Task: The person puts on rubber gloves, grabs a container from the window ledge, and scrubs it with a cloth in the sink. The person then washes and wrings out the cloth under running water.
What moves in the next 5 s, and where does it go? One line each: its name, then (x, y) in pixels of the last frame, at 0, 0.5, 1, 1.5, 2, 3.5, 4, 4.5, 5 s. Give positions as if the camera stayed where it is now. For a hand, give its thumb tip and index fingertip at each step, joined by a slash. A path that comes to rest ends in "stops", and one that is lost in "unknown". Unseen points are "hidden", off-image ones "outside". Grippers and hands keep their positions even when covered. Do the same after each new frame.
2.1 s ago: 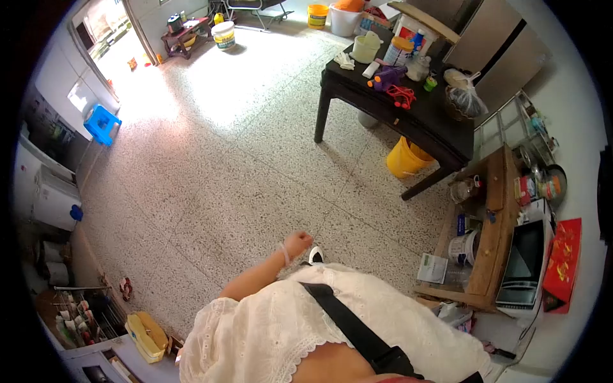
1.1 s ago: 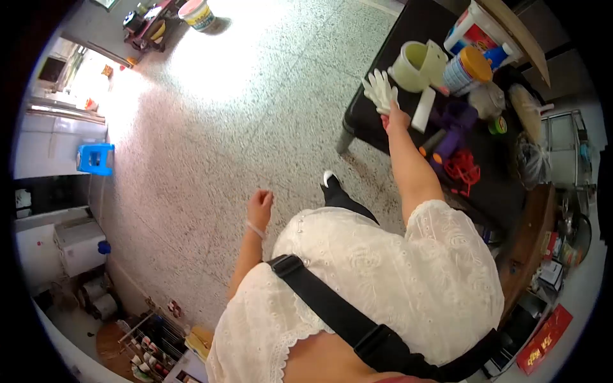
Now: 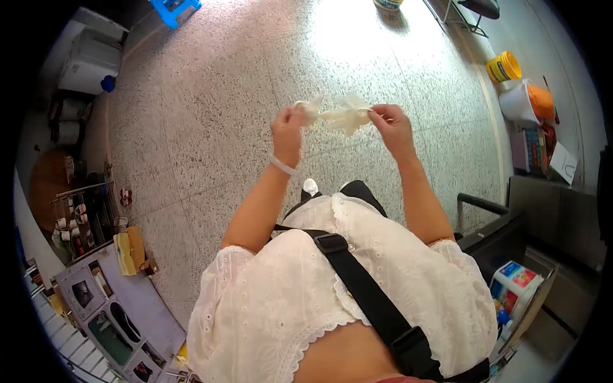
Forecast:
white rubber glove: (346, 117) (340, 21) outside outside outside outside outside hidden hidden
white rubber glove: (306, 111) (321, 38) outside outside hidden outside outside hidden hidden
left hand: (299, 108)/(302, 110) (326, 12)/(324, 17) outside outside outside outside unknown
right hand: (370, 112)/(370, 109) (336, 5)/(333, 5) outside outside outside outside unknown

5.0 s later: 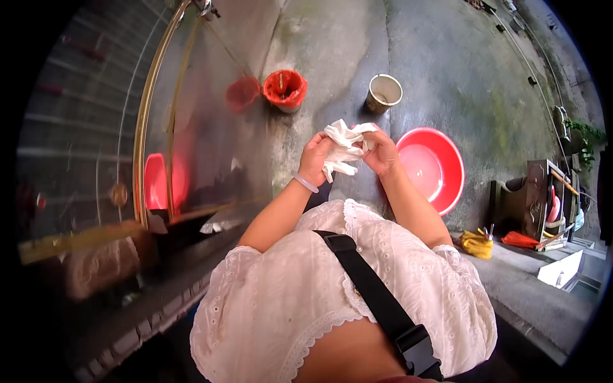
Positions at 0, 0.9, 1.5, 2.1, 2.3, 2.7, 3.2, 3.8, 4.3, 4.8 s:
white rubber glove: (351, 138) outside outside outside outside outside outside outside outside outside
white rubber glove: (335, 161) (344, 7) outside outside outside hidden hidden hidden hidden outside
left hand: (332, 136)/(337, 130) outside outside outside outside outside outside outside outside outside
right hand: (366, 131)/(361, 123) outside outside outside outside outside outside outside outside outside

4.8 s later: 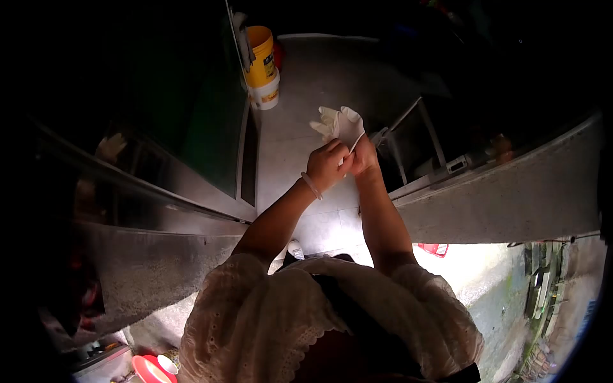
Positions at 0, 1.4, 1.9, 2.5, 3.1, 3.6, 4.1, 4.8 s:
white rubber glove: (347, 126) (348, 30) (361, 18) outside outside outside outside outside
white rubber glove: (323, 125) hidden hidden (366, 2) hidden hidden hidden outside
left hand: (350, 155)/(343, 158) (334, 24)/(333, 19) (356, 12)/(354, 12) outside outside outside outside outside
right hand: (351, 120)/(336, 114) (339, 34)/(339, 35) (349, 25)/(353, 20) outside outside outside outside outside

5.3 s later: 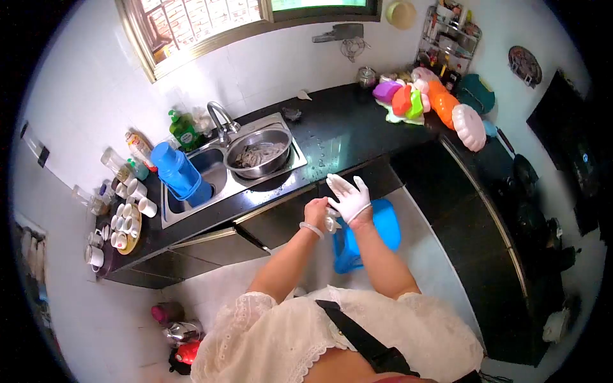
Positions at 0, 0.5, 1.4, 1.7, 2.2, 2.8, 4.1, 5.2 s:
white rubber glove: (351, 199) (305, 165) (273, 150) (276, 133) (285, 113) (273, 96) (261, 93) (240, 77)
white rubber glove: (331, 221) hidden hidden hidden (263, 137) hidden (257, 140) (242, 132)
left hand: (326, 197)/(329, 201) (296, 194)/(297, 192) (267, 179)/(265, 187) (265, 146)/(261, 149) (289, 128)/(287, 124) (267, 118)/(271, 122) (257, 109)/(252, 110) (252, 97)/(253, 92)
right hand: (357, 178)/(335, 175) (306, 149)/(298, 144) (280, 131)/(269, 135) (275, 127)/(271, 131) (285, 107)/(280, 108) (275, 76)/(267, 74) (249, 101)/(255, 86) (229, 72)/(234, 62)

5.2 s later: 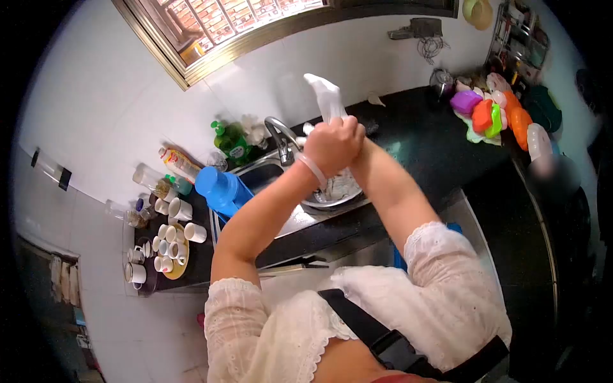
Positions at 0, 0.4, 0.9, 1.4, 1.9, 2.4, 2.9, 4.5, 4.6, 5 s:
white rubber glove: (328, 100) (336, 92) (334, 97) (347, 110) (326, 151) (294, 162) (279, 163) (271, 165) (274, 161) (280, 155)
white rubber glove: (332, 180) (326, 180) (319, 179) (313, 167) (286, 164) (255, 163) (258, 172) (242, 147) stops
left hand: (353, 138)/(355, 132) (327, 117)/(327, 121) (331, 129)/(323, 133) (317, 129)/(311, 139) (270, 157)/(269, 152) (243, 159)/(241, 157) (239, 163)/(240, 163) (245, 152)/(245, 147) (243, 150)/(242, 144) (240, 152)/(233, 144)
right hand: (306, 89)/(309, 71) (358, 71)/(331, 61) (354, 72)/(329, 64) (344, 81)/(328, 83) (298, 143)/(296, 147) (269, 161)/(271, 145) (252, 162)/(259, 166) (246, 166)/(249, 165) (248, 162)/(253, 162) (253, 152)/(254, 160)

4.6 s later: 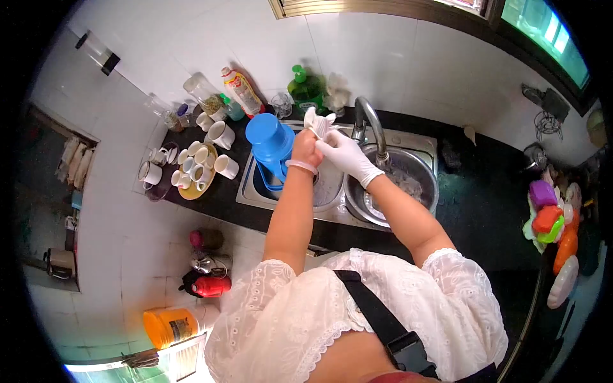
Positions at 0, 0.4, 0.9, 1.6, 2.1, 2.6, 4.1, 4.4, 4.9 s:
white rubber glove: (349, 157) (359, 154) (350, 159) (356, 136) (346, 152) (346, 142) (390, 116) (396, 117) (386, 121)
white rubber glove: (319, 124) (316, 124) (309, 121) (310, 126) (309, 110) (301, 107) (341, 79) (342, 80) (334, 91)
left hand: (319, 123)/(320, 113) (314, 125)/(311, 110) (305, 129)/(313, 129) (297, 124)/(305, 112) (295, 111)/(299, 93) (297, 101)/(305, 85) (359, 84)/(345, 65) (353, 80)/(349, 62) (342, 93)/(336, 80)
right hand: (319, 144)/(324, 143) (330, 136)/(326, 143) (323, 141)/(320, 149) (335, 114)/(333, 112) (316, 140)/(318, 131) (314, 134)/(313, 134) (363, 95)/(365, 93) (364, 103)/(364, 98) (357, 112)/(356, 108)

